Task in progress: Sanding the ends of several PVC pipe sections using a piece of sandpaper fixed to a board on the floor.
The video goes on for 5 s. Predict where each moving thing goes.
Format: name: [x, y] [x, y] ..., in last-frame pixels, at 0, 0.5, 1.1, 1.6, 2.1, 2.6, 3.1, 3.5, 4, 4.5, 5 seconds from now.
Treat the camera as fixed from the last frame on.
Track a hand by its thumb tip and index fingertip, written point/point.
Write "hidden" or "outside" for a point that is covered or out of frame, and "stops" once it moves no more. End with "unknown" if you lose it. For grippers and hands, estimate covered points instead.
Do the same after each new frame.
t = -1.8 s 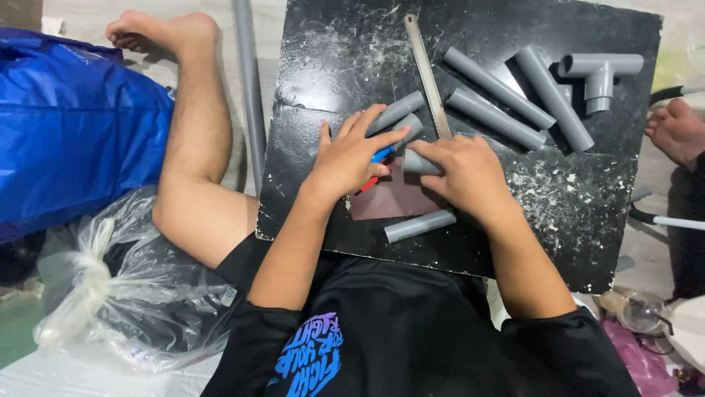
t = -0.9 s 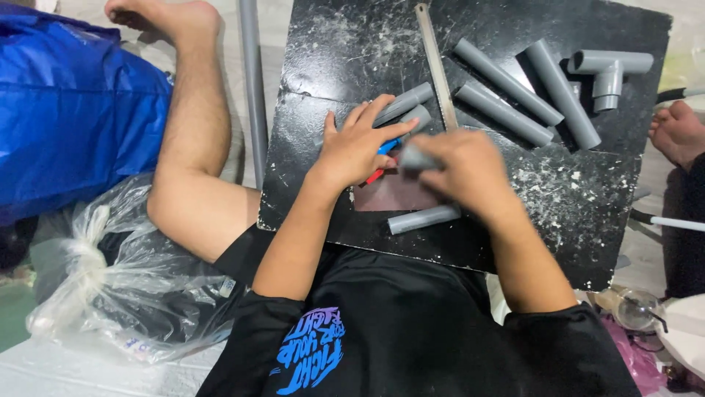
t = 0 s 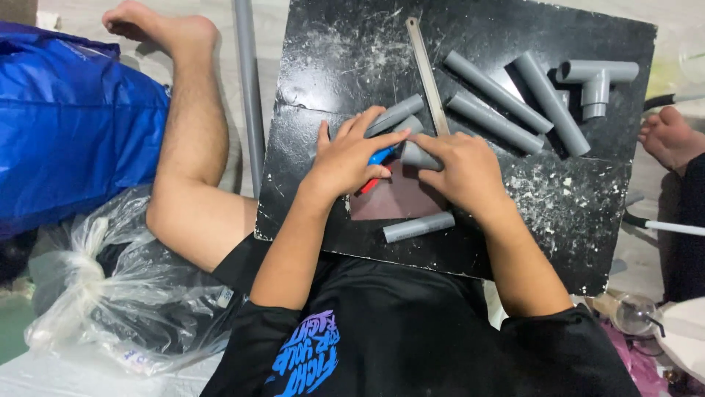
grey PVC tee fitting: [427, 157] [427, 160] [429, 169] [423, 178] [428, 170] [427, 176] [425, 182] [435, 169] [433, 165] [430, 172] [429, 173]
right hand: [423, 177]/[415, 140] [426, 182]/[418, 147] [428, 190]/[420, 155] [418, 197]/[403, 162] [426, 189]/[416, 153] [427, 195]/[415, 161] [424, 201]/[409, 168] [430, 190]/[420, 152] [432, 188]/[420, 148] [426, 191]/[412, 155] [427, 193]/[415, 159]

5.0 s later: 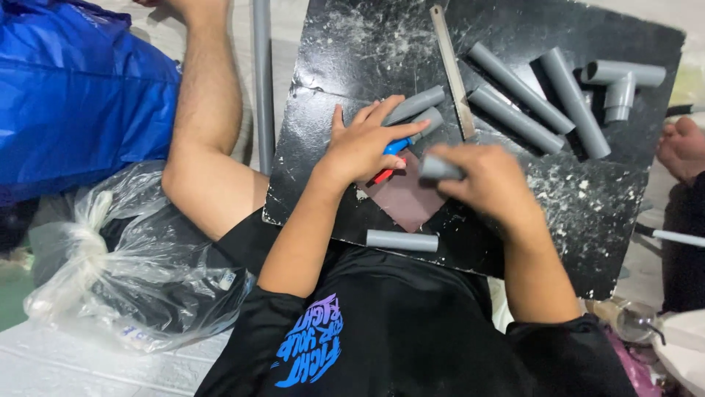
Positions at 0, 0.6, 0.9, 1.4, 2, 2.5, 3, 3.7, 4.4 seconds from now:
grey PVC tee fitting: [446, 169] [454, 156] [467, 149] [476, 134] [494, 122] [438, 169] [431, 186] [444, 159] [453, 136]
long slotted grey PVC pipe: [404, 109] [404, 109] [404, 109] [404, 109] [404, 109] [404, 96] [412, 91] [412, 82] [402, 81]
blue tap with red handle: [399, 146] [399, 146] [399, 146] [399, 146] [399, 146] [404, 130] [404, 129] [406, 120] [403, 121]
reddish-brown sandpaper: [405, 190] [405, 190] [405, 190] [405, 190] [405, 190] [408, 180] [408, 171] [417, 168] [419, 164]
left hand: [403, 165]/[426, 125] [401, 169]/[426, 126] [402, 171]/[426, 127] [403, 171]/[427, 126] [402, 168]/[426, 121] [407, 148]/[428, 102] [407, 150]/[432, 102] [412, 138]/[429, 94] [388, 91]/[390, 62]
right hand: [442, 190]/[433, 153] [452, 175]/[442, 136] [457, 165]/[457, 126] [466, 149]/[477, 116] [482, 141]/[501, 109] [437, 188]/[433, 157] [434, 205]/[419, 175] [439, 179]/[441, 147] [510, 143]/[522, 113]

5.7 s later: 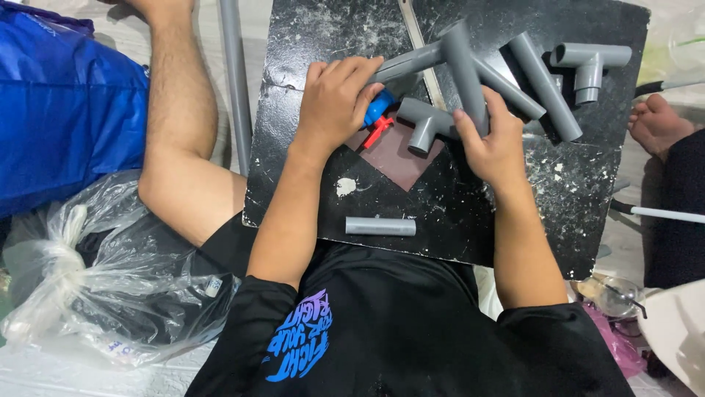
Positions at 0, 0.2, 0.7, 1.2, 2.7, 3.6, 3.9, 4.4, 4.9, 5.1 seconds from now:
long slotted grey PVC pipe: [397, 67] [398, 64] [391, 62] [386, 63] [399, 83] [401, 42] [339, 49] [370, 59] [406, 74] [414, 78]
metal hacksaw blade: [419, 42] [419, 42] [419, 42] [419, 42] [432, 59] [454, 81] [456, 64] [499, 63] [522, 68] [522, 63]
grey PVC pipe section: [466, 79] [493, 61] [468, 94] [461, 100] stops
left hand: [377, 84]/[382, 59] [379, 83]/[380, 58] [373, 79]/[382, 52] [370, 94]/[393, 75] [396, 120]/[402, 102] [387, 79]/[389, 42] [362, 71]/[300, 30] [376, 78]/[292, 15] [355, 62]/[339, 36] [349, 56]/[348, 47]
right hand: [460, 115]/[471, 90] [490, 99]/[496, 79] [473, 122]/[491, 91] [468, 157]/[469, 135] [475, 138]/[485, 142] [487, 119]/[479, 120] [484, 118]/[478, 113] [479, 122]/[485, 114] [481, 129]/[487, 113] [494, 118]/[492, 123]

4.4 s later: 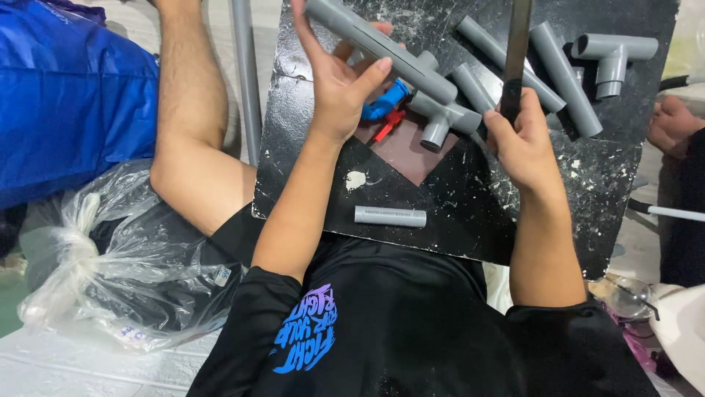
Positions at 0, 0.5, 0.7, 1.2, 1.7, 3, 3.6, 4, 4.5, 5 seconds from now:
long slotted grey PVC pipe: [381, 49] [417, 64] [426, 69] [423, 72] [417, 74] [399, 65] [425, 70] [413, 57] [393, 33] [403, 26]
metal hacksaw blade: [517, 50] [537, 54] [536, 49] [532, 45] [506, 48] [500, 64] [559, 60] [561, 46] [444, 59] [451, 52]
left hand: [386, 68]/[302, 3] [366, 52]/[350, 26] [360, 46]/[359, 36] [381, 67]/[370, 39] [387, 70]/[362, 33] [391, 69]/[337, 8] [373, 62]/[347, 17] [358, 44]/[349, 56] [349, 43]/[347, 60] [341, 40]/[345, 46]
right hand: [492, 115]/[498, 107] [493, 123]/[500, 106] [508, 111]/[505, 116] [501, 116]/[496, 111] [475, 122]/[479, 111] [473, 121]/[469, 110] [510, 106]/[511, 91] [524, 95]/[512, 94] [468, 117]/[470, 116] [471, 111]/[466, 107]

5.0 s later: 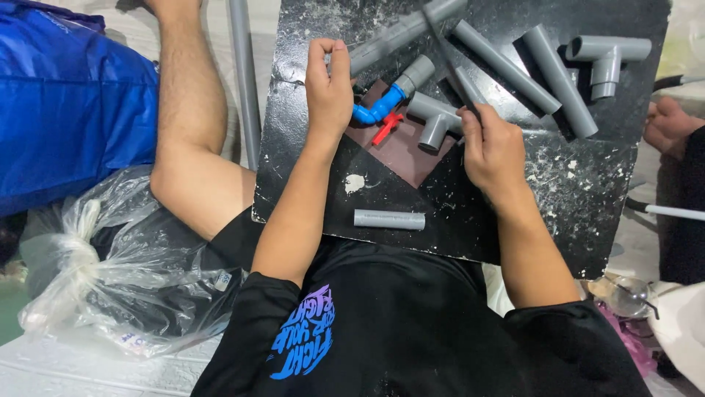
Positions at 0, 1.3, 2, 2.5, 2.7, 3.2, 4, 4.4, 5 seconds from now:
long slotted grey PVC pipe: [401, 34] [397, 44] [391, 38] [407, 44] [394, 39] [392, 40] [386, 39] [360, 33] [367, 40]
metal hacksaw blade: [447, 60] [429, 66] [437, 62] [436, 62] [421, 62] [414, 61] [424, 62] [424, 65] [426, 67]
left hand: [341, 48]/[345, 54] [335, 46]/[343, 55] [332, 51]/[342, 50] [341, 53]/[351, 59] [335, 51]/[348, 55] [340, 53]/[349, 57] [329, 49]/[347, 57] [309, 44]/[331, 51] [325, 47]/[340, 52]
right hand: [468, 116]/[463, 112] [462, 122]/[459, 113] [466, 121]/[466, 113] [465, 120]/[467, 101] [459, 120]/[457, 102] [446, 125]/[445, 106] [452, 122]/[451, 102] [452, 123]/[448, 111] [451, 122]/[448, 115]

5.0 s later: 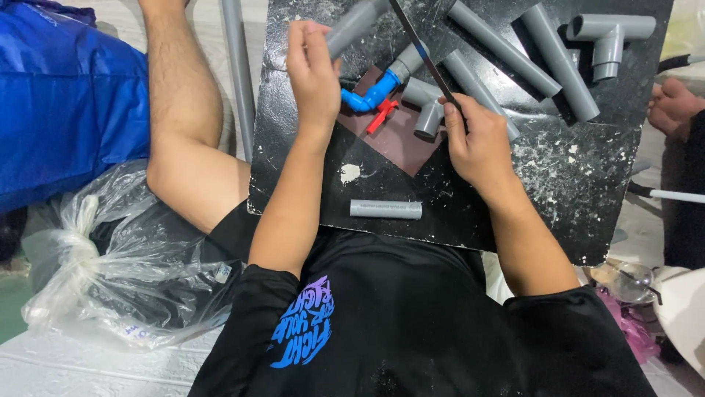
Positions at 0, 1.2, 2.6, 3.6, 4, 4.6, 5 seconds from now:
long slotted grey PVC pipe: [358, 22] [383, 23] [403, 20] [424, 48] [401, 18] [389, 21] [395, 24]
metal hacksaw blade: [421, 50] [419, 48] [408, 49] [424, 67] [410, 42] [413, 45] [413, 47]
left hand: [314, 31]/[330, 36] [325, 33]/[340, 43] [333, 36]/[346, 44] [366, 48]/[366, 62] [329, 37]/[342, 49] [327, 38]/[339, 37] [328, 39]/[343, 38]
right hand: [447, 107]/[445, 100] [446, 108]/[443, 101] [451, 104]/[443, 98] [451, 105]/[438, 112] [452, 103]/[442, 107] stops

